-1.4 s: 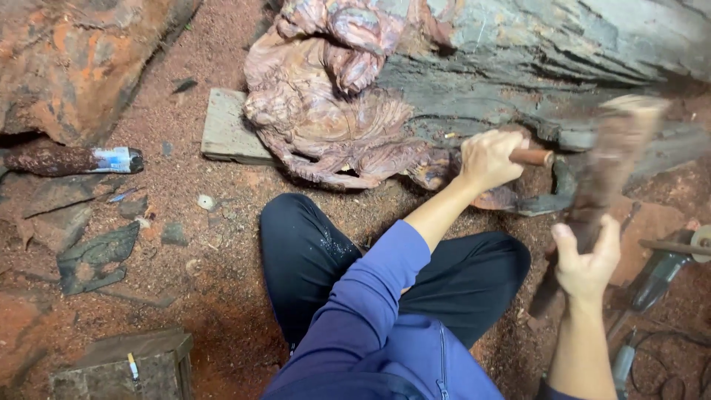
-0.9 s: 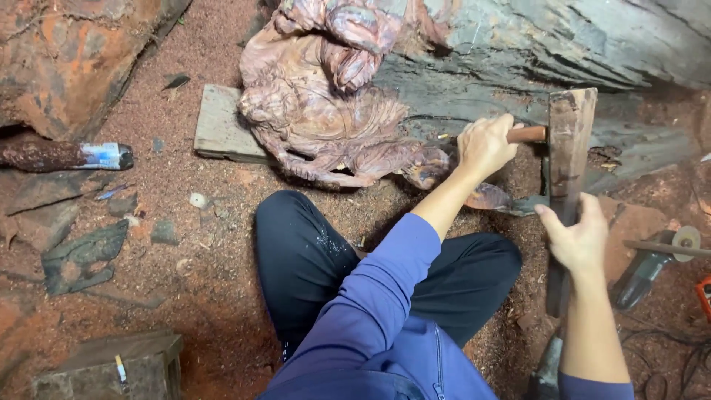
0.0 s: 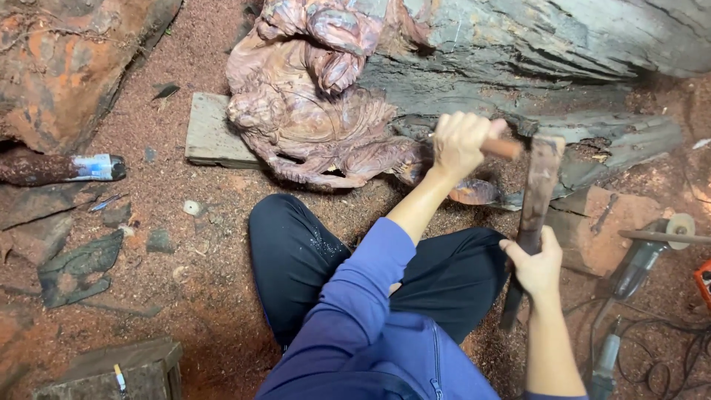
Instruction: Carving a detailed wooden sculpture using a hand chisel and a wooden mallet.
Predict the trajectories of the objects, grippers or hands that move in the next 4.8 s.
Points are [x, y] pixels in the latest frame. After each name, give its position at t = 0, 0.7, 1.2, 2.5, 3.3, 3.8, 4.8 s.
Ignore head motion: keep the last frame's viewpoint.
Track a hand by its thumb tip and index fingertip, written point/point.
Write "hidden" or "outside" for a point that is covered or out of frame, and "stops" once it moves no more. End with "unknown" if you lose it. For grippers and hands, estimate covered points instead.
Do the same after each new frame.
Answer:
wood-handled chisel: [480, 142] [454, 182] [448, 180] [417, 122] hidden hidden [416, 159]
long wooden mallet: [533, 222] [516, 247] [496, 235] [483, 245] [478, 160] [472, 172] [463, 236]
left hand: [494, 131]/[488, 132] [466, 200]/[467, 188] [455, 187]/[456, 177] [432, 138]/[429, 134] [432, 139]/[427, 130] [421, 150]/[411, 138] [431, 154]/[431, 150]
right hand: [504, 242]/[523, 235] [494, 261]/[502, 254] [465, 256]/[490, 250] [464, 253]/[479, 254] [474, 199]/[502, 158] [475, 213]/[496, 173] [451, 243]/[471, 227]

